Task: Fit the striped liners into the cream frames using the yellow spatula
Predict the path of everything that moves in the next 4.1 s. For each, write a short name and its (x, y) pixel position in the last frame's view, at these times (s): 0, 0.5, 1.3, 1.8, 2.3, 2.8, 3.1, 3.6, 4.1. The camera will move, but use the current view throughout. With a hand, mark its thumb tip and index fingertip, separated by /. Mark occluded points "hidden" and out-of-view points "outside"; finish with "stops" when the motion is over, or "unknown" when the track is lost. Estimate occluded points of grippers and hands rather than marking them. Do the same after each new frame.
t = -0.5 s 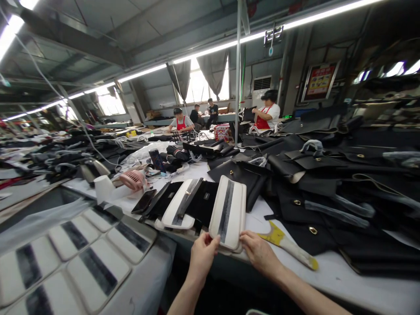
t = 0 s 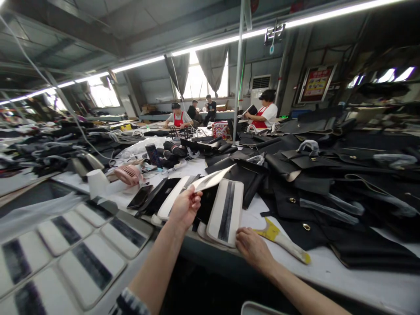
cream-rimmed bag frame: (266, 310) (266, 310) (266, 310) (266, 310) (266, 310) (266, 310) (266, 310) (266, 310) outside
striped liner with black lining: (226, 210) (226, 211) (215, 183) (236, 120) (312, 159) (371, 305) (381, 306) outside outside
striped liner with black lining: (211, 179) (186, 146) (184, 198) (187, 199) stops
left hand: (195, 188)/(195, 192) (172, 157)/(171, 162) (192, 220)/(180, 205) (193, 223)/(182, 208) (194, 218)/(190, 207) outside outside outside outside
right hand: (239, 240)/(236, 245) (232, 216)/(239, 229) (220, 175)/(220, 175) (238, 116)/(234, 113) (359, 207)/(339, 191) outside outside outside outside

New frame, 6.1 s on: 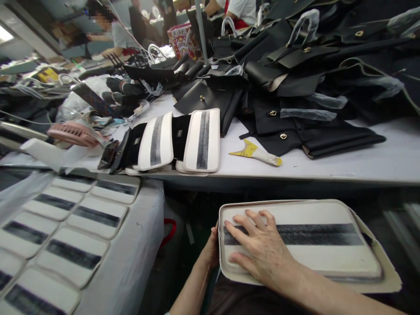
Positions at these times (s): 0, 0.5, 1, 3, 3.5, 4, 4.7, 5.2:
cream-rimmed bag frame: (303, 246) (306, 249) (310, 249) (291, 237) (292, 233) (290, 231) (280, 232) (272, 230)
striped liner with black lining: (297, 235) (299, 237) (300, 238) (290, 235) (294, 234) (291, 233) (283, 234) (275, 233)
left hand: (214, 228)/(233, 218) (218, 230)/(232, 224) (224, 232)/(229, 220) (356, 288)/(364, 261) (379, 278)/(386, 266) (375, 280)/(390, 267) (368, 271)/(382, 263) (374, 271)/(392, 251)

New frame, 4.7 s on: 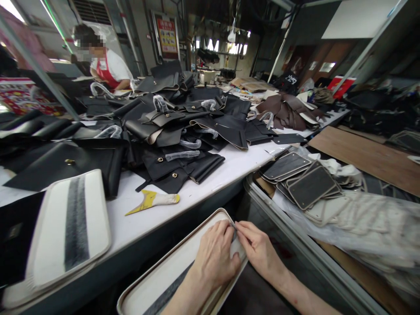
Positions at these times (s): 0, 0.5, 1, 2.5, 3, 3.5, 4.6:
cream-rimmed bag frame: (184, 273) (180, 275) (188, 280) (207, 240) (209, 240) (197, 260) (191, 285)
striped liner with black lining: (185, 274) (181, 277) (188, 279) (208, 242) (211, 242) (197, 262) (190, 282)
left hand: (234, 253)/(237, 240) (236, 249)/(238, 228) (235, 253)/(235, 230) (202, 233)/(206, 220) (201, 237)/(207, 223) (206, 241)/(209, 222) (146, 278)/(155, 274)
right hand: (240, 233)/(231, 226) (234, 239)/(230, 238) (232, 228)/(237, 224) unknown

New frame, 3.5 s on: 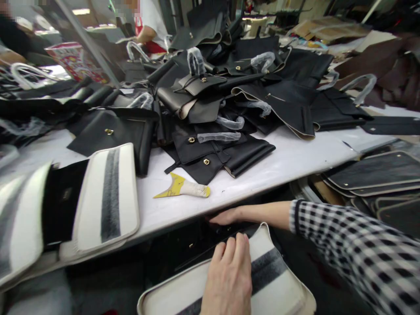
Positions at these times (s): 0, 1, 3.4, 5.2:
cream-rimmed bag frame: (226, 284) outside (230, 307) outside
striped liner with black lining: (226, 287) outside (225, 299) outside
left hand: (241, 265)/(246, 238) (166, 297)/(176, 292) (147, 265)/(159, 265) outside
right hand: (204, 219)/(212, 233) (187, 242)/(205, 250) (164, 233)/(175, 240) unknown

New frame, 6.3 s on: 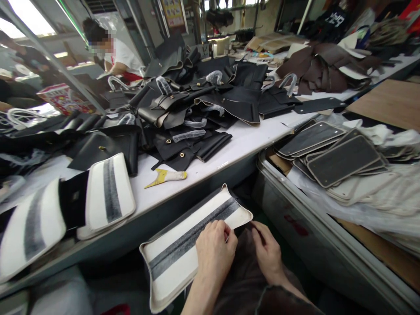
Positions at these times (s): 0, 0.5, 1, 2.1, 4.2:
cream-rimmed bag frame: (192, 242) (195, 242) (196, 240) (187, 243) (195, 222)
striped liner with black lining: (193, 237) (195, 237) (194, 236) (184, 241) (196, 223)
left hand: (227, 233)/(228, 238) (222, 244)/(222, 233) (202, 257)/(206, 265) (171, 288)/(176, 297) (207, 218)/(213, 208)
right hand: (251, 231)/(245, 224) (242, 243)/(235, 229) (227, 254)/(221, 243) (201, 282)/(186, 277) (167, 181)/(163, 172)

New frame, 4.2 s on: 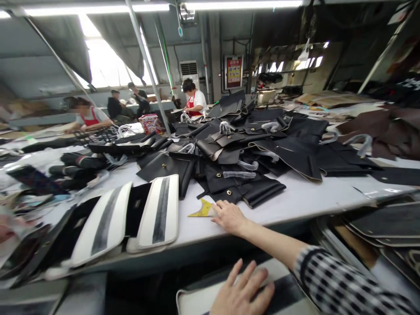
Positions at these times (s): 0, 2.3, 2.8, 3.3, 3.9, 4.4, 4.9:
cream-rimmed bag frame: (246, 296) (265, 306) (265, 302) (263, 298) (261, 294) (255, 293) (255, 304)
striped liner with black lining: (248, 299) (264, 303) (265, 300) (264, 298) (263, 295) (259, 297) (257, 306)
yellow spatula: (210, 210) outside outside outside outside outside outside
left hand: (263, 299)/(273, 287) outside outside/(344, 307) unknown
right hand: (215, 220)/(213, 209) outside outside outside outside (306, 309)/outside outside

